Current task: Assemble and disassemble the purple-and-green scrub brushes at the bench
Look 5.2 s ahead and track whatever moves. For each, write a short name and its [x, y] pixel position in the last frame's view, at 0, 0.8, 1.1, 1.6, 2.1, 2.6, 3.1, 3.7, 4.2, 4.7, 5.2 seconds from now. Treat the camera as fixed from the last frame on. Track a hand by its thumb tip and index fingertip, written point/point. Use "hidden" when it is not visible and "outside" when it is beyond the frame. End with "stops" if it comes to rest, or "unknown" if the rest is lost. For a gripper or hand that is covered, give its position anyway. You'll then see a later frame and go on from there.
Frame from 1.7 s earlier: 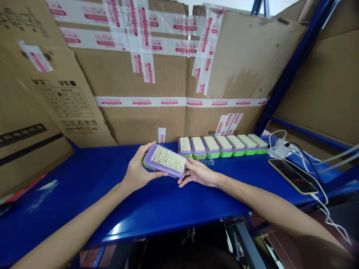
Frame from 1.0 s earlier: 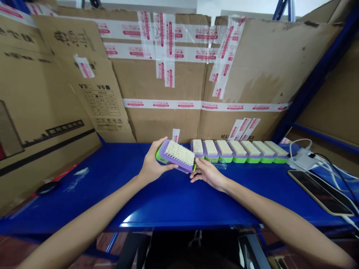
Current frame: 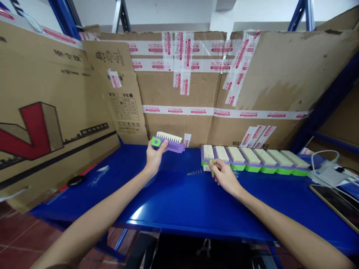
purple-and-green scrub brush: [168, 143] [171, 145] [171, 146] [172, 146] [172, 146] [172, 146] [174, 148] [174, 148] [175, 149] [174, 148] [179, 155]
green end cap with metal spring: [212, 170] [208, 173] [208, 173] [205, 174] [205, 176] [205, 181] [204, 183] [218, 179] [223, 180] [229, 181] [235, 182]
left hand: [166, 140]/[161, 140] [170, 143]/[164, 142] [170, 143]/[164, 142] [171, 144]/[164, 142] [172, 144]/[165, 142] [172, 144]/[165, 141] [173, 145]/[166, 142] [173, 145]/[167, 142] [174, 146]/[168, 143] [171, 144]/[166, 144] [174, 145]/[174, 147]
right hand: [207, 163]/[210, 168] [205, 173]/[210, 176] [204, 174]/[209, 176] [203, 178]/[204, 175] [204, 174]/[204, 171] [207, 173]/[207, 174] [198, 188]/[196, 184] [213, 179]/[215, 181] [216, 181]/[207, 178] [220, 180]/[208, 177] [202, 185]/[196, 171]

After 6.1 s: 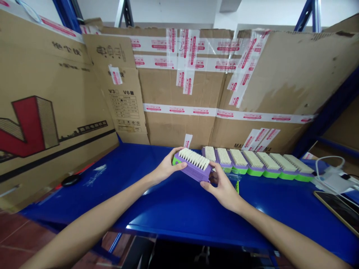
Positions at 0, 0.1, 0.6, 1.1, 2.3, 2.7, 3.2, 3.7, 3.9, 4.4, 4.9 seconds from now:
purple-and-green scrub brush: [193, 165] [194, 165] [194, 174] [193, 174] [189, 174] [187, 167] [190, 168] [194, 167] [194, 168] [196, 168] [197, 170]
left hand: [187, 164]/[186, 150] [187, 166]/[186, 150] [192, 187]/[194, 162] [192, 187]/[194, 163] [192, 187]/[193, 161] [193, 181]/[184, 155] [187, 164]/[183, 153] [188, 165]/[183, 153] [188, 166]/[183, 154] [191, 173]/[188, 154] [192, 180]/[193, 155]

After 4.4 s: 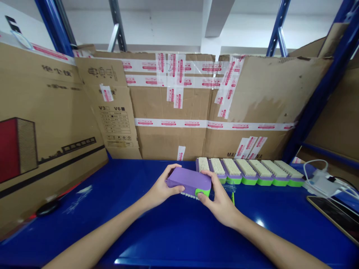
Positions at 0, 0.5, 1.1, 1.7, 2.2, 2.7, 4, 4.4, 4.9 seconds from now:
purple-and-green scrub brush: [189, 182] [190, 184] [190, 188] [191, 190] [190, 191] stops
left hand: [184, 188]/[180, 167] [185, 195]/[186, 168] [185, 200]/[186, 169] [189, 205]/[189, 172] [189, 207]/[188, 177] [189, 210]/[188, 179] stops
right hand: [198, 193]/[201, 173] [198, 197]/[202, 173] [194, 202]/[199, 175] [190, 205]/[200, 177] [189, 207]/[199, 180] [190, 206]/[198, 181] [190, 207]/[196, 182] [196, 206]/[195, 178] [195, 205]/[196, 180]

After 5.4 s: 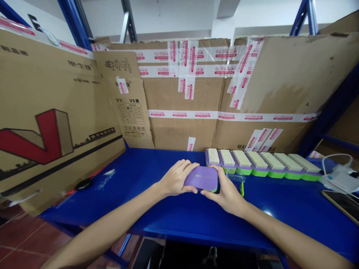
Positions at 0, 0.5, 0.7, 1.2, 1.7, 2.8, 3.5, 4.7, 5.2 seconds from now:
left hand: [198, 196]/[200, 164] [194, 196]/[200, 165] [195, 193]/[200, 165] [195, 193]/[201, 166] [193, 195]/[200, 166] [199, 188]/[203, 163] [201, 191]/[202, 163] [197, 192]/[200, 165] [198, 189]/[197, 167]

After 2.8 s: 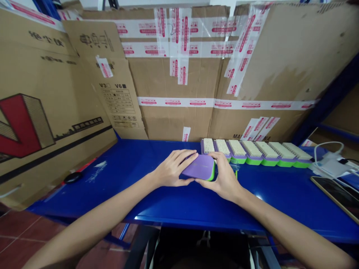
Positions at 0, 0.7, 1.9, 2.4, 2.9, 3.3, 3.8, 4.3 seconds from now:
right hand: [196, 179]/[206, 158] [199, 183]/[200, 160] [199, 184]/[200, 161] [198, 182]/[199, 160] [198, 182]/[198, 159] [200, 179]/[201, 157] stops

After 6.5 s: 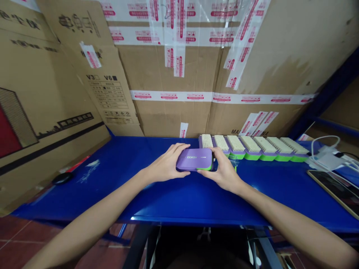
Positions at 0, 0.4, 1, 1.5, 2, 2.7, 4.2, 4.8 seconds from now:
purple-and-green scrub brush: [195, 160] [194, 162] [194, 168] [195, 170] [194, 170] [195, 165] [195, 162] [193, 161]
left hand: [188, 172]/[191, 146] [186, 168]/[192, 146] [187, 170]/[190, 156] [189, 172]/[192, 157] [187, 166]/[193, 155] [190, 170]/[191, 152] [196, 173]/[196, 157] [193, 165]/[188, 148]
right hand: [198, 169]/[204, 151] [196, 172]/[200, 153] [195, 182]/[197, 156] [198, 185]/[196, 159] [198, 183]/[194, 157] [196, 178]/[198, 154] [200, 167]/[200, 155] [200, 166]/[201, 152]

